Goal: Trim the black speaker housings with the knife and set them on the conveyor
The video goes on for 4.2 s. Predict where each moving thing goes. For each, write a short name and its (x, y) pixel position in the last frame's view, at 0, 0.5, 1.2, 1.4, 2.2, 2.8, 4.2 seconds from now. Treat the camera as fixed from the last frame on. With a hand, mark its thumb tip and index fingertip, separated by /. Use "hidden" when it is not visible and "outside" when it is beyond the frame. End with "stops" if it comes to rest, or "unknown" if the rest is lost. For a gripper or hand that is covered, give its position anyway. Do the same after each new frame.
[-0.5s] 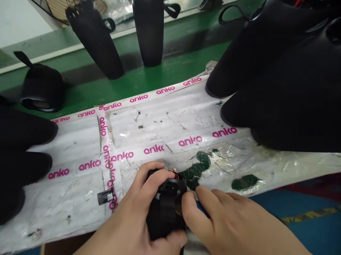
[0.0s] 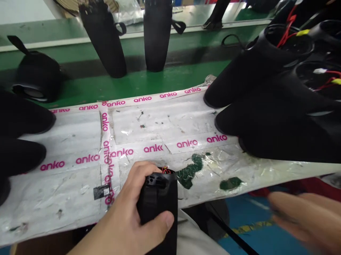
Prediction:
black speaker housing with strap: (159, 214) (163, 215) (168, 215) (154, 219) (167, 217) (175, 210) (173, 209)
blue utility knife: hidden hidden (202, 217) (199, 206) (199, 208) (198, 209) (215, 207)
left hand: (167, 208)/(169, 175) (163, 219)/(173, 169) (174, 211)/(159, 187) (150, 210)/(148, 187) (176, 226)/(167, 193) (182, 225)/(176, 196) (179, 209)/(167, 188)

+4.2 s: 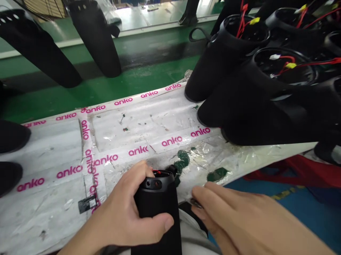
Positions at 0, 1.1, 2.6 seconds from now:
black speaker housing with strap: (157, 212) (168, 210) (178, 225)
blue utility knife: (198, 204) (187, 207) hidden
left hand: (164, 212)/(150, 191) (175, 216)/(159, 199) (157, 174)/(173, 175)
right hand: (205, 204)/(194, 206) (205, 210)/(185, 201) unknown

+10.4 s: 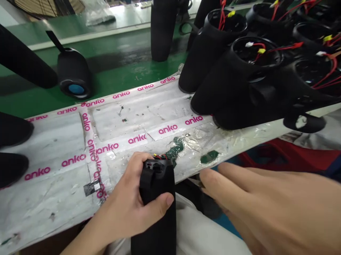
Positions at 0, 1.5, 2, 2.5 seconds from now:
black speaker housing with strap: (157, 205) (173, 202) (174, 196) (174, 191)
left hand: (167, 191)/(159, 162) (188, 232)/(177, 164) (188, 233)/(179, 162) (188, 232)/(184, 160)

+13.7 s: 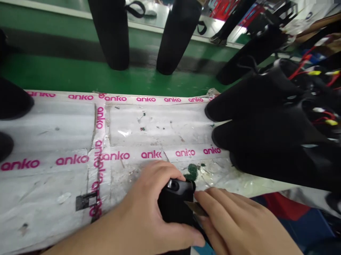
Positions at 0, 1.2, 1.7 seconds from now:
black speaker housing with strap: (177, 214) (185, 209) (192, 210)
blue utility knife: (202, 214) (197, 207) hidden
left hand: (196, 240)/(183, 185) (188, 216)/(200, 191) (198, 209)/(204, 196)
right hand: (208, 207)/(194, 200) (222, 222)/(204, 211) (226, 219)/(218, 222)

